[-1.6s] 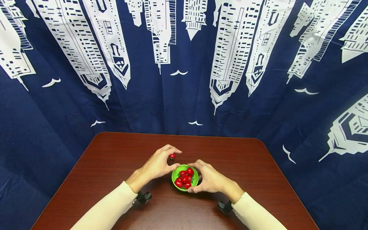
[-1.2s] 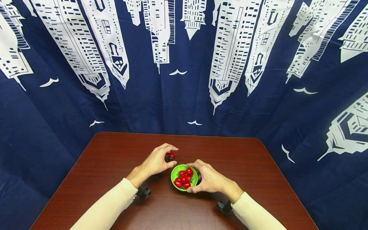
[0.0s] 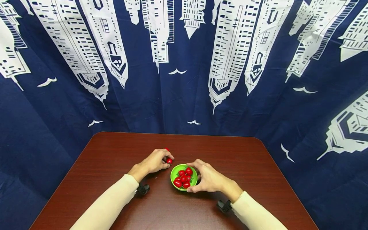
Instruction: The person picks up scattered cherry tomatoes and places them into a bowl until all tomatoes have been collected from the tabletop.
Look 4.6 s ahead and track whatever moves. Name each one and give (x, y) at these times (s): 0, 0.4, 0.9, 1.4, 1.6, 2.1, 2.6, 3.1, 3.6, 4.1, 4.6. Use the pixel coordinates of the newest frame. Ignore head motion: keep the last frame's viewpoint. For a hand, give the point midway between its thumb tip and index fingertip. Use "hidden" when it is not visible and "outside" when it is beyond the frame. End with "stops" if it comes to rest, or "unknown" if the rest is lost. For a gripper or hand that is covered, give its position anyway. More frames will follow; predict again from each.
red cherry tomato with green stem: (169, 161) (169, 161) (169, 161) (167, 160) (166, 161) (167, 162) (170, 163) (174, 164) (176, 165) (176, 174) (176, 174)
left hand: (176, 163) (175, 163) (175, 162) (173, 161) (172, 162) (173, 163) (176, 164) (180, 166) (182, 167) (184, 166) (182, 164)

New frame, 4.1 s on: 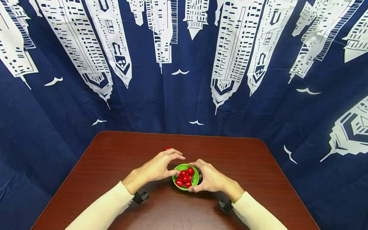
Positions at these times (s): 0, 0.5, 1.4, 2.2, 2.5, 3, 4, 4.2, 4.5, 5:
left hand: (186, 166) (184, 164) (178, 157) (175, 151) (174, 151) (175, 151) (175, 153) (176, 153) (176, 153) (179, 155)

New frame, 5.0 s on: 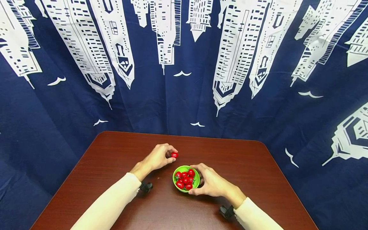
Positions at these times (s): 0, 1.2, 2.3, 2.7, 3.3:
oval red cherry tomato: (174, 155) (181, 162) (184, 170) stops
left hand: (180, 156) (187, 164) (191, 163) (191, 163) (188, 164)

